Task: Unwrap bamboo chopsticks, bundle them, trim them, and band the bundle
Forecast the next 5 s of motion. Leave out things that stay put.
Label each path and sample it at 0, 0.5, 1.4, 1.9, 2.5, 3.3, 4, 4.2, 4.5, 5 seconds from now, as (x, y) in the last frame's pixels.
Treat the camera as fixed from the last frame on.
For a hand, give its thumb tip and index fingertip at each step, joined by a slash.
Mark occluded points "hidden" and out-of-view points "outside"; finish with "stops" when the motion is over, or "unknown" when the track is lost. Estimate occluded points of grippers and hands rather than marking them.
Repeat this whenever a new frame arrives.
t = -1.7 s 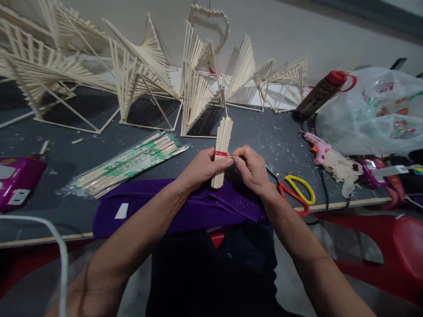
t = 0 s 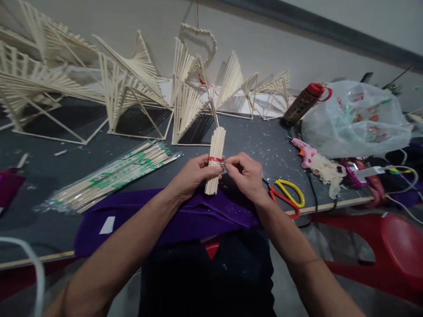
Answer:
left hand: (224, 170)/(222, 163) (221, 167)/(222, 162) (222, 178)/(225, 164) (218, 180)/(224, 171) (223, 173)/(224, 172) (221, 164)/(223, 166) (221, 171)/(224, 171) (219, 173)/(224, 168) (219, 173)/(222, 171) (220, 181)/(225, 167)

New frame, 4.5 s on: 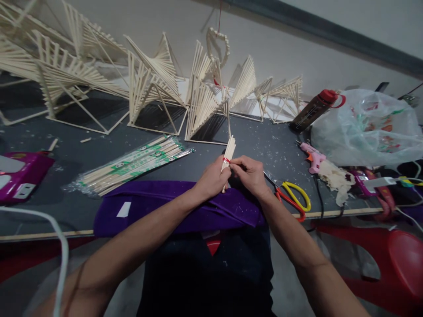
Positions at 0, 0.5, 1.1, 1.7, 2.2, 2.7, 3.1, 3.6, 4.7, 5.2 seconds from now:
bundle of bare chopsticks with red band: (227, 160) (229, 162) (227, 160) (230, 162) (224, 151) (220, 155) (216, 154) (217, 150) (227, 144) (225, 150)
left hand: (229, 170)/(233, 168) (230, 177)/(235, 165) (231, 171)/(233, 166) (235, 164)/(236, 167) (226, 152)/(227, 160) (224, 152)/(225, 166) (215, 145)/(221, 159) (216, 141)/(222, 151) (227, 156)/(230, 151) (224, 163)/(227, 160)
right hand: (232, 165)/(229, 166) (233, 167)/(233, 168) (234, 162)/(229, 161) (235, 164)/(236, 165) (226, 151)/(230, 153) (223, 153)/(227, 151) (219, 155)/(219, 154) (231, 156)/(226, 152) (223, 148)/(229, 151) (221, 155)/(226, 157)

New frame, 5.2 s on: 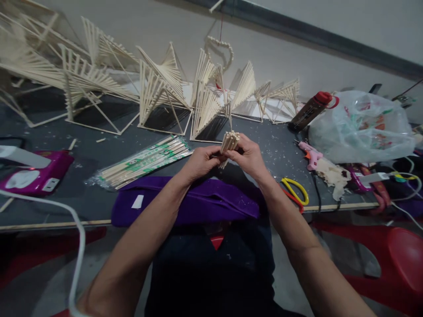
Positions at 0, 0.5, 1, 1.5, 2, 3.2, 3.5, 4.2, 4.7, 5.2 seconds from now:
bundle of bare chopsticks with red band: (228, 147) (225, 148) (229, 144) (229, 145) (219, 142) (217, 151) (215, 146) (233, 149) (235, 146) (223, 144)
left hand: (227, 159)/(230, 157) (225, 161)/(229, 155) (228, 164)/(231, 152) (225, 160)/(231, 151) (222, 146)/(220, 145) (221, 144)/(222, 143) (224, 149)/(221, 146) (227, 166)/(229, 154) (231, 163)/(230, 153) (229, 161)/(232, 155)
right hand: (224, 152)/(229, 153) (221, 151)/(226, 154) (226, 148)/(230, 150) (227, 148)/(232, 152) (234, 145)/(232, 141) (223, 163)/(218, 168) (222, 162)/(220, 154) (229, 159)/(228, 158) (228, 154)/(231, 156) (234, 154)/(230, 151)

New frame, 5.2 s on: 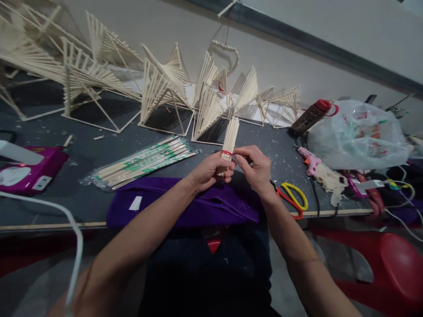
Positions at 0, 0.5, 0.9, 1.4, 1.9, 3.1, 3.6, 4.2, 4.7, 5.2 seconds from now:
bundle of bare chopsticks with red band: (228, 147) (229, 150) (231, 152) (223, 140) (227, 144) hidden hidden hidden hidden hidden
bunch of chopsticks in green-printed wrappers: (140, 163) (140, 163) (140, 163) hidden hidden (149, 158) (150, 167) (202, 125) (219, 132) (221, 142)
left hand: (233, 164)/(236, 158) (235, 172)/(234, 163) (236, 174)/(234, 166) (229, 144)/(233, 146) (231, 150)/(231, 145) (180, 156)/(172, 141) (170, 170)/(169, 161) (210, 149)/(211, 145) (230, 159)/(228, 153) (231, 160)/(231, 155)
right hand: (238, 157)/(234, 154) (235, 160)/(232, 162) (235, 158)/(234, 159) (234, 159)/(232, 150) (230, 165)/(226, 161) (295, 116)/(303, 98) (214, 159)/(212, 152) (227, 137)/(221, 108) (210, 132)/(211, 129) (231, 146)/(231, 150)

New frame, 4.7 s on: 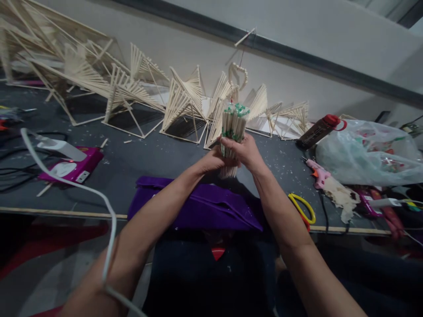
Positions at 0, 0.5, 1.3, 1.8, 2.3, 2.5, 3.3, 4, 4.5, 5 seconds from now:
bunch of chopsticks in green-printed wrappers: (232, 141) (232, 149) (240, 154) (241, 155) (245, 153) (245, 154) (233, 153) (201, 162) (223, 165) (223, 166)
single short bamboo stick: hidden (239, 165) (253, 158) (255, 165) (258, 165) (260, 165) (264, 166) (241, 176) hidden hidden
left hand: (239, 165)/(237, 159) (240, 166)/(240, 162) (243, 171)/(244, 168) (244, 168)/(244, 161) (244, 166)/(243, 158) (244, 165)/(244, 162) (233, 171)/(228, 164) (208, 175)/(205, 171) (226, 174)/(225, 169) (228, 176)/(228, 169)
right hand: (223, 140)/(223, 138) (240, 153)/(240, 157) (243, 152)/(245, 156) (245, 152)/(248, 155) (248, 150)/(247, 150) (248, 149)/(247, 152) (264, 149)/(257, 150) (241, 163)/(241, 158) (230, 165)/(236, 170) (227, 166)/(233, 170)

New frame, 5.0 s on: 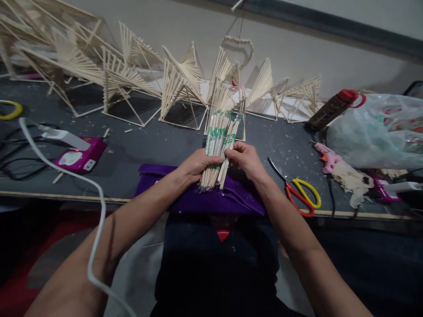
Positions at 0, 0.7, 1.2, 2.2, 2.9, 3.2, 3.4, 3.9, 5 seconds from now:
bunch of chopsticks in green-printed wrappers: (219, 150) (225, 147) (189, 110) (161, 142) (163, 143) (159, 146) (160, 146) (172, 151) (176, 136)
single short bamboo stick: hidden hidden (241, 158) (259, 158) (260, 158) (271, 153) (271, 153) (271, 153) (269, 147)
scissors with red and yellow handles: (295, 191) (295, 191) (295, 191) (298, 185) (308, 175) stops
folded purple cloth: (202, 192) (202, 192) (202, 192) (202, 192) (202, 192) (202, 192) (202, 192) (211, 194) (216, 194)
left hand: (226, 161)/(227, 154) (234, 161)/(233, 155) (213, 139)/(210, 136) (168, 150)/(154, 146) (169, 149)/(158, 145) (165, 151)/(158, 147) (167, 151)/(159, 146) (178, 154)/(172, 148) (180, 149)/(175, 140)
right hand: (225, 151)/(231, 155) (233, 146)/(237, 149) (243, 162)/(246, 164) (280, 171)/(282, 165) (259, 157)/(261, 151) (273, 153)/(273, 148) (242, 170)/(243, 159) (236, 195)/(230, 183) (268, 151)/(270, 149)

